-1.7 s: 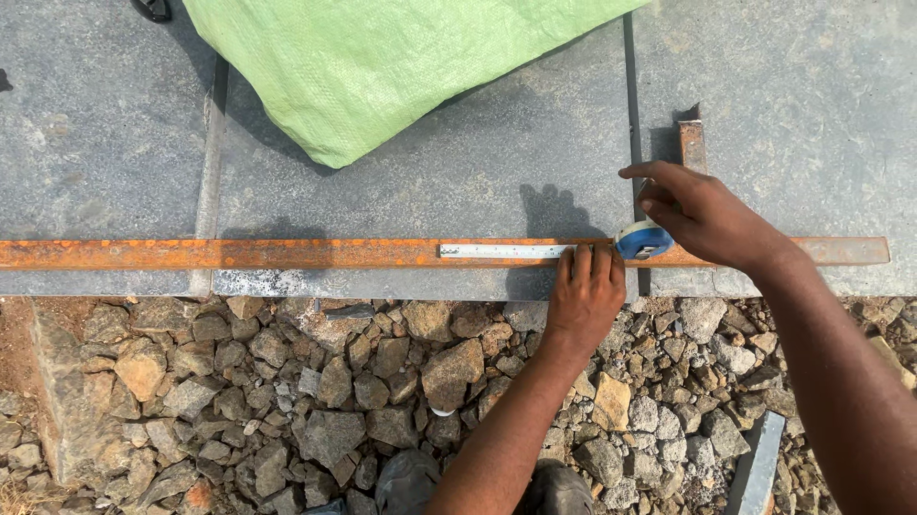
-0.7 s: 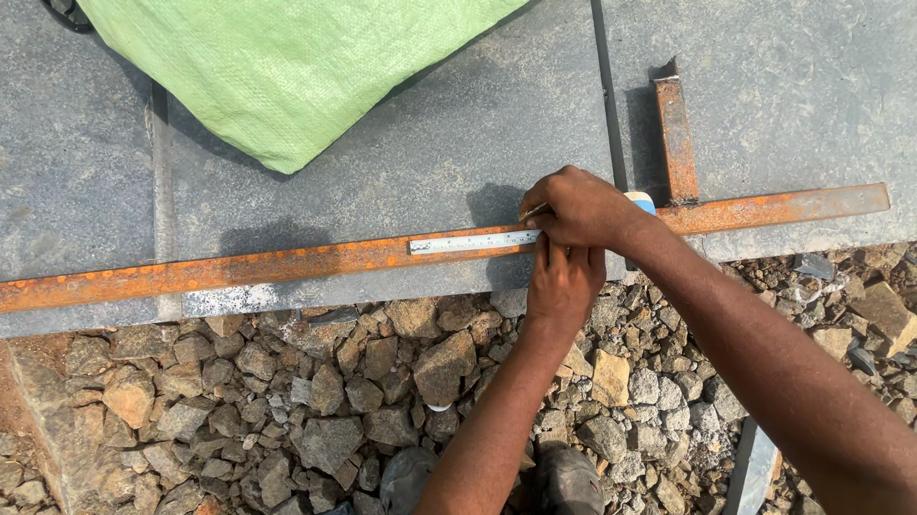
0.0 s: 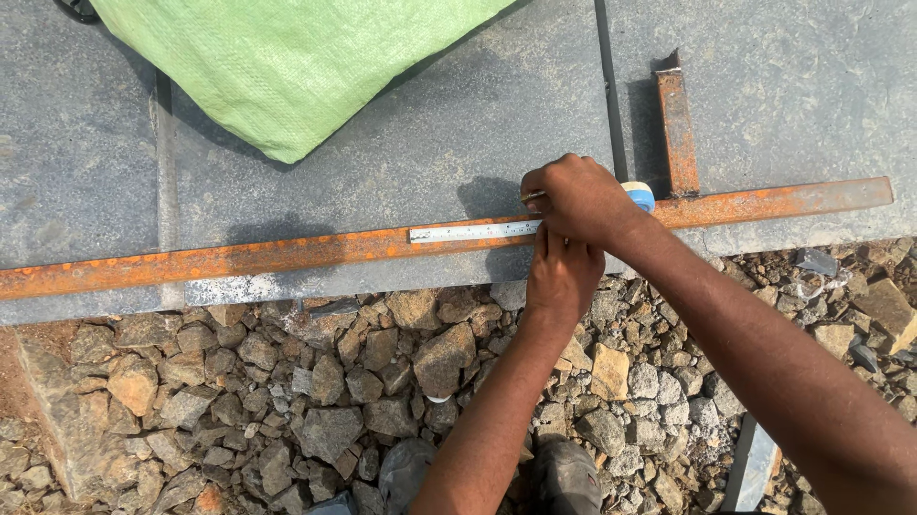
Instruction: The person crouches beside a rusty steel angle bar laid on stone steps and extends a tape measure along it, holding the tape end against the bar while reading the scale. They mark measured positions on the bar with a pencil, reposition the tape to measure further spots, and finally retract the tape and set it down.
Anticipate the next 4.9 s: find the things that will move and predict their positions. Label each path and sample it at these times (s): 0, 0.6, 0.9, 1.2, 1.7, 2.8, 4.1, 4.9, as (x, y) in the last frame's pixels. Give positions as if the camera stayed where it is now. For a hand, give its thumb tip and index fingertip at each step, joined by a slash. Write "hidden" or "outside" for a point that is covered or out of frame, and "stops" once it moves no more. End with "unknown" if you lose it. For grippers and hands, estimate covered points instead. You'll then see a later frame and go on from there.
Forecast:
blue and white tape measure: (638, 197) (639, 196) (635, 201) (641, 193) (635, 200) (643, 195) (521, 149) (410, 184)
rusty steel angle bar with welded stub: (430, 239) (430, 239) (430, 239) (430, 239) (430, 239) (430, 239) (473, 238) (381, 265)
short marking pencil: (532, 196) (531, 205) (529, 196) (533, 193) (527, 205) (538, 163) hidden hidden
left hand: (586, 246)/(579, 233) (588, 237)/(580, 224) (585, 247)/(581, 232) (584, 254)/(579, 223) (581, 254)/(575, 242) (581, 245)/(576, 223) (472, 185)/(466, 187) (360, 228)/(364, 214)
right hand: (536, 209)/(533, 201) (532, 213)/(529, 208) (534, 207)/(530, 200) (531, 206)/(531, 199) (531, 215)/(528, 209) (553, 175)/(541, 169) (626, 256)/(648, 209) (535, 293)/(558, 244)

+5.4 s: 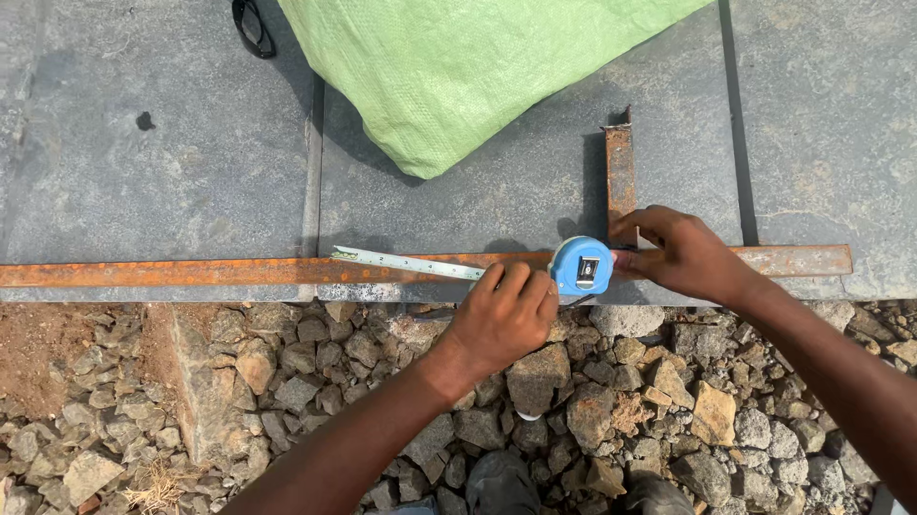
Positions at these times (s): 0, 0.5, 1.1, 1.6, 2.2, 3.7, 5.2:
blue and white tape measure: (582, 266) (684, 251) (689, 252) (683, 256) (680, 262) (711, 248) hidden
rusty steel angle bar with welded stub: (415, 267) (445, 267) stops
short marking pencil: hidden hidden hidden hidden (637, 222) (591, 238) (594, 232)
left hand: (542, 288)/(530, 295) (658, 277)/(633, 287) (651, 273)/(636, 277) (644, 282)/(638, 269) (638, 294)/(634, 269) (640, 306)/(644, 275) (632, 307)/(635, 272)
right hand: (617, 264)/(615, 238) (673, 286)/(690, 234) (687, 281)/(708, 242) (682, 283)/(699, 243) (637, 243)/(623, 223) (590, 251)/(590, 241) (591, 242)/(591, 234)

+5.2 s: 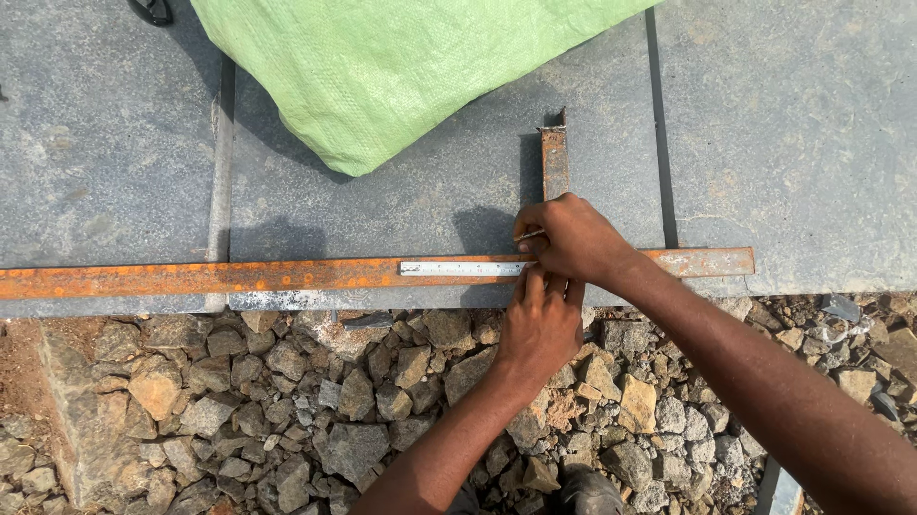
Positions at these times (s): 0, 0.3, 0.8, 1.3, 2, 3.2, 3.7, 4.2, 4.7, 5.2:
blue and white tape measure: hidden (628, 255) (607, 263) (616, 262) (723, 264) (711, 263) (720, 261) (718, 261) (704, 259) (713, 259)
left hand: (564, 309)/(567, 275) (565, 311)/(564, 276) (566, 297)/(565, 271) (562, 283)/(569, 270) (686, 286)/(680, 275) (669, 301)/(669, 274) (671, 301)/(672, 269) (669, 297)/(670, 267) (660, 285)/(661, 265) (668, 288)/(668, 267)
right hand: (525, 246)/(525, 239) (520, 254)/(521, 246) (587, 210)/(580, 200) (602, 284)/(614, 260) (717, 290)/(726, 257) (710, 280)/(721, 254) (712, 291)/(728, 244) (720, 298)/(731, 257) (703, 283)/(714, 256) (711, 284)/(722, 257)

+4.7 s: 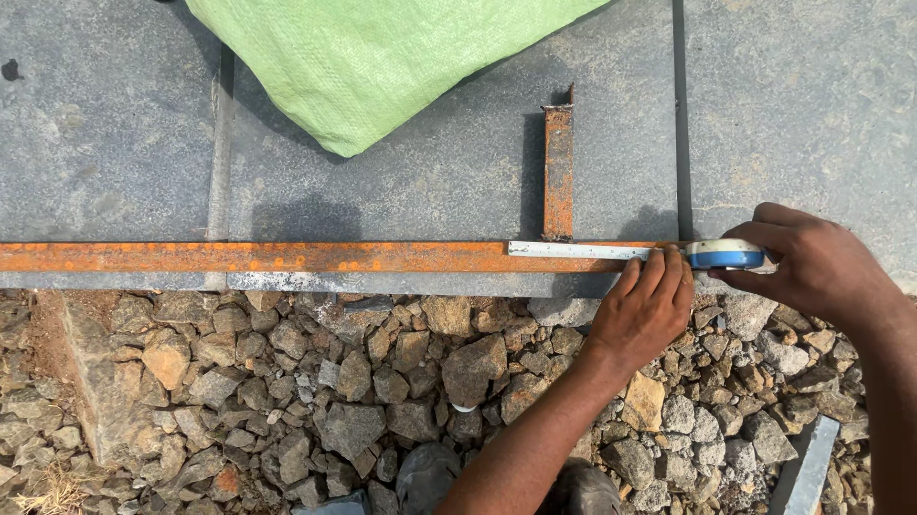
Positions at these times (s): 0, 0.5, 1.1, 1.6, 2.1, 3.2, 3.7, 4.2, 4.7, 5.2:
blue and white tape measure: (724, 256) (734, 257) (723, 258) (701, 267) (690, 263) (684, 266) (686, 266) (716, 262) (742, 272) (804, 292)
short marking pencil: hidden hidden hidden (658, 231) hidden hidden (641, 241) (732, 198) hidden hidden
left hand: (672, 282)/(675, 261) (681, 286)/(683, 263) (681, 300)/(679, 263) (682, 307)/(679, 261) (683, 311)/(679, 267) (683, 323)/(674, 270) (684, 325)/(674, 269) (676, 318)/(673, 265) (672, 299)/(686, 277) (737, 327)/(724, 312)
right hand: (721, 282)/(735, 253) (730, 283)/(745, 254) (744, 252)/(754, 216) (648, 245)/(636, 231) (642, 250)/(628, 236) (637, 251)/(631, 241) (642, 249)/(635, 244) (729, 216)/(719, 206) (726, 295)/(740, 268) (788, 312)/(800, 291)

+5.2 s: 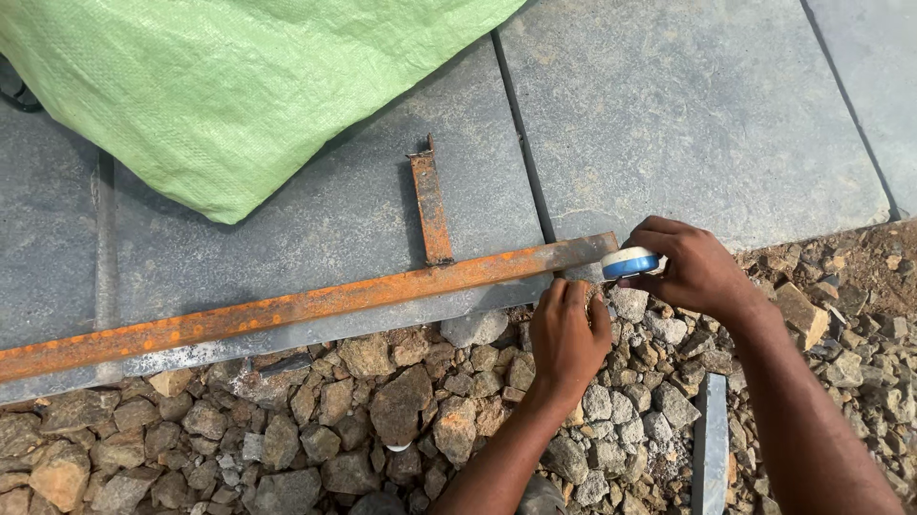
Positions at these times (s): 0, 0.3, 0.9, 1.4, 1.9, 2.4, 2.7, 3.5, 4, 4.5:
blue and white tape measure: (630, 263) (623, 329) (639, 310) (619, 245) (617, 241) (638, 240) (676, 237) (649, 239) (564, 215) (446, 248)
short marking pencil: hidden hidden hidden (623, 241) (612, 240) (630, 232) (676, 230) (649, 236) hidden hidden
left hand: (595, 304)/(584, 294) (590, 334)/(596, 334) (582, 319)/(575, 323) (559, 292)/(548, 294) (598, 294)/(592, 258) (596, 303)/(601, 252) (597, 298)/(603, 248) (581, 290)/(599, 244) (373, 211)/(358, 182) (293, 206)/(272, 214)
right hand: (624, 282)/(628, 263) (606, 354)/(608, 326) (626, 314)/(631, 315) (601, 250)/(611, 245) (600, 251)/(620, 237) (609, 245)/(613, 241) (652, 239)/(652, 231) (633, 239)/(637, 239) (546, 207)/(552, 204) (413, 187)/(410, 220)

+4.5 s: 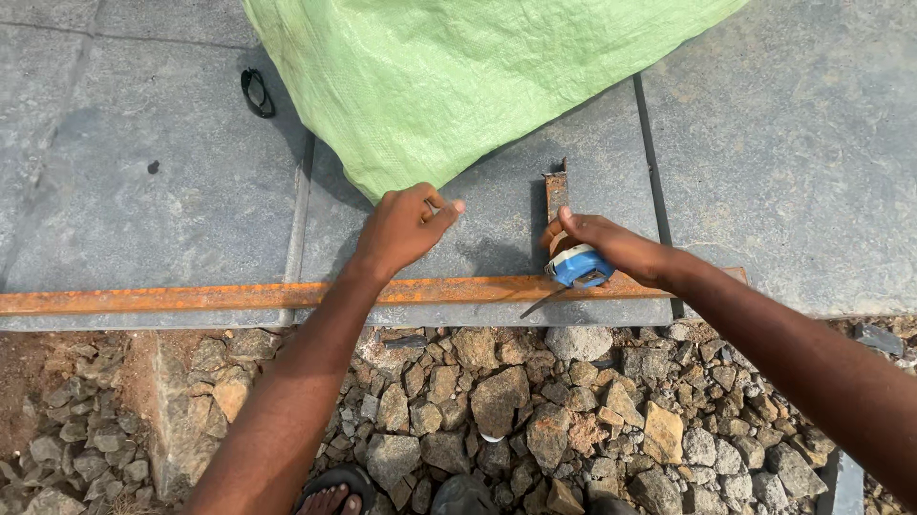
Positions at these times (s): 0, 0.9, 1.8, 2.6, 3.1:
blue and white tape measure: (579, 265) (461, 195) (392, 208) (431, 206) (428, 208)
left hand: (456, 213)/(435, 218) (466, 168)/(448, 183) (401, 226)/(385, 187) (460, 228)/(423, 179) (452, 233)/(417, 184)
right hand: (561, 208)/(546, 236) (579, 182)/(586, 207) (631, 216)/(646, 200) (649, 222)/(641, 208) (642, 225)/(636, 209)

